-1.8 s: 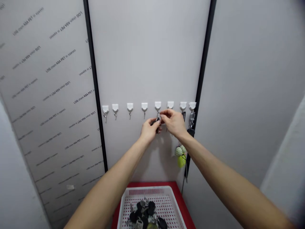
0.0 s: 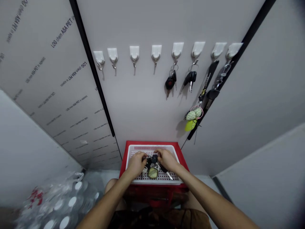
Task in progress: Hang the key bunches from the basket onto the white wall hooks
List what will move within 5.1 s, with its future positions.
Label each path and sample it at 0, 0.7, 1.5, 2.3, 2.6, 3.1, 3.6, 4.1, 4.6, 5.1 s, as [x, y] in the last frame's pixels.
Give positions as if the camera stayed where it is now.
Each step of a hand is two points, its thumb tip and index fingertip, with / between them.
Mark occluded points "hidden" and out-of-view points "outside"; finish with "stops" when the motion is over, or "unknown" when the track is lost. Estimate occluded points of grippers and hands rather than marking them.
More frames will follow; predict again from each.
black and silver key bunch: [153, 160] [155, 143] [152, 75] [153, 83] stops
key bunch with brass charm: [152, 172] [152, 172] [152, 172] [152, 172] [150, 171] [151, 171] [148, 165] [149, 155] [139, 112] [135, 83]
left hand: [145, 161]/[148, 158] [157, 145]/[159, 142] [152, 75]/[154, 80] [142, 153]/[144, 150] [142, 160]/[145, 157] [143, 162]/[145, 158] [142, 160]/[144, 153] [148, 149]/[151, 142] [139, 100]/[141, 105] [132, 70]/[134, 76]
right hand: [160, 157]/[154, 153] [158, 137]/[155, 136] [159, 64]/[154, 62] [154, 154]/[149, 153] [152, 158]/[150, 159] [151, 158]/[149, 157] [153, 154]/[150, 155] [150, 141]/[150, 142] [143, 95]/[143, 93] [135, 68]/[132, 62]

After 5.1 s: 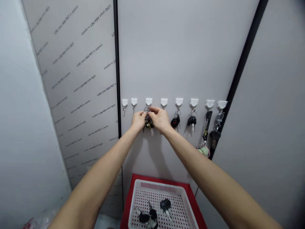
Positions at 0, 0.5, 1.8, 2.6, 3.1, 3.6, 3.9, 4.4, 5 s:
bunch of black-headed keys: [148, 218] [148, 218] [144, 184] [128, 114] [130, 117] [133, 116] stops
small black key bunch: [165, 205] [165, 205] [165, 205] [165, 205] [165, 205] [165, 205] [164, 209] [148, 184] [126, 133]
left hand: [147, 113]/[148, 117] [143, 133]/[142, 128] [149, 189]/[149, 179] [129, 118]/[131, 116] [132, 122]/[133, 120] [146, 187]/[148, 183] [150, 202]/[153, 198] [150, 188]/[151, 180] [128, 136]/[131, 136]
right hand: [150, 113]/[148, 108] [152, 137]/[148, 130] [147, 177]/[146, 179] [136, 122]/[132, 111] [134, 124]/[131, 116] unknown

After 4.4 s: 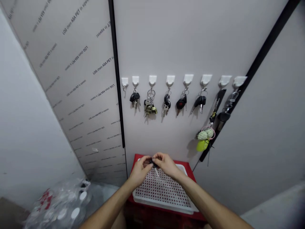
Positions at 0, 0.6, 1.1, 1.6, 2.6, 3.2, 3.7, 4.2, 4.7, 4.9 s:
small black key bunch: [151, 163] [128, 114] [119, 91] [123, 94] [123, 93] [125, 92] [125, 98] stops
left hand: [152, 166]/[154, 159] [130, 117]/[133, 117] [121, 94]/[122, 96] [126, 95]/[126, 98] [125, 92]/[122, 98] [126, 91]/[120, 98] [128, 119]/[124, 124] [146, 126]/[143, 137] unknown
right hand: [153, 160]/[153, 161] [143, 130]/[139, 125] [126, 105]/[118, 93] [129, 102]/[122, 90] [127, 95]/[122, 78] [127, 96]/[124, 80] [148, 111]/[143, 103] [161, 134]/[166, 143] [157, 156]/[159, 162] [161, 171]/[156, 167]

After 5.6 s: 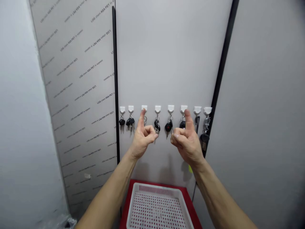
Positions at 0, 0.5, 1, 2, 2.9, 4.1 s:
black and silver key bunch: [157, 126] [157, 126] [157, 125] [157, 127] [157, 127] [157, 110]
key bunch with brass charm: [145, 120] [145, 120] [145, 127] [144, 118] stops
bunch of black-headed keys: [130, 122] [130, 122] [130, 122] [129, 120] [150, 186] [157, 200]
small black key bunch: [122, 122] [122, 122] [122, 122] [121, 114] [144, 179] [142, 203]
left hand: [158, 135]/[144, 111] [159, 135]/[147, 113] [146, 129]/[142, 121] [123, 115]/[122, 111] [145, 182]/[151, 176] [139, 110]/[139, 107]
right hand: [175, 134]/[186, 112] [170, 136]/[177, 116] [159, 124]/[159, 124] [130, 123]/[133, 121] [151, 177]/[149, 180] [157, 114]/[157, 115]

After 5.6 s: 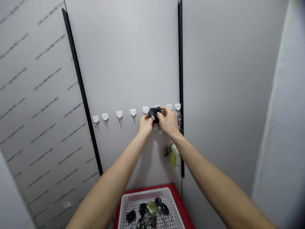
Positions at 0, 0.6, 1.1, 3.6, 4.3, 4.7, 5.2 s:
black car key bunch with silver blade: [154, 114] [157, 169] [167, 217] hidden hidden hidden hidden
black fob with metal clip and strap: [180, 123] [180, 123] [180, 123] [160, 223] [162, 216] stops
left hand: [154, 118]/[154, 117] [155, 173]/[158, 173] [154, 196]/[160, 195] unknown
right hand: [159, 114]/[157, 110] [160, 170]/[157, 170] [170, 162]/[165, 157] [162, 204]/[160, 204] [158, 190]/[153, 190] [150, 160]/[148, 143] [158, 200]/[154, 198]

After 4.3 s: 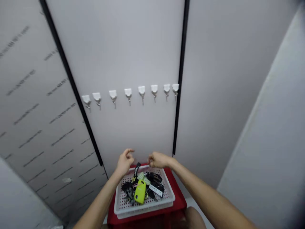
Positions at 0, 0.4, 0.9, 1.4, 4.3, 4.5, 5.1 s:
left hand: [134, 159]/[135, 152] [141, 149]/[138, 133] [144, 177]/[145, 168] [129, 108]/[134, 126] [141, 175]/[140, 184] [140, 177]/[139, 185] [138, 178]/[138, 187]
right hand: [152, 164]/[147, 164] [145, 138]/[144, 123] [152, 172]/[147, 171] [146, 106]/[148, 122] unknown

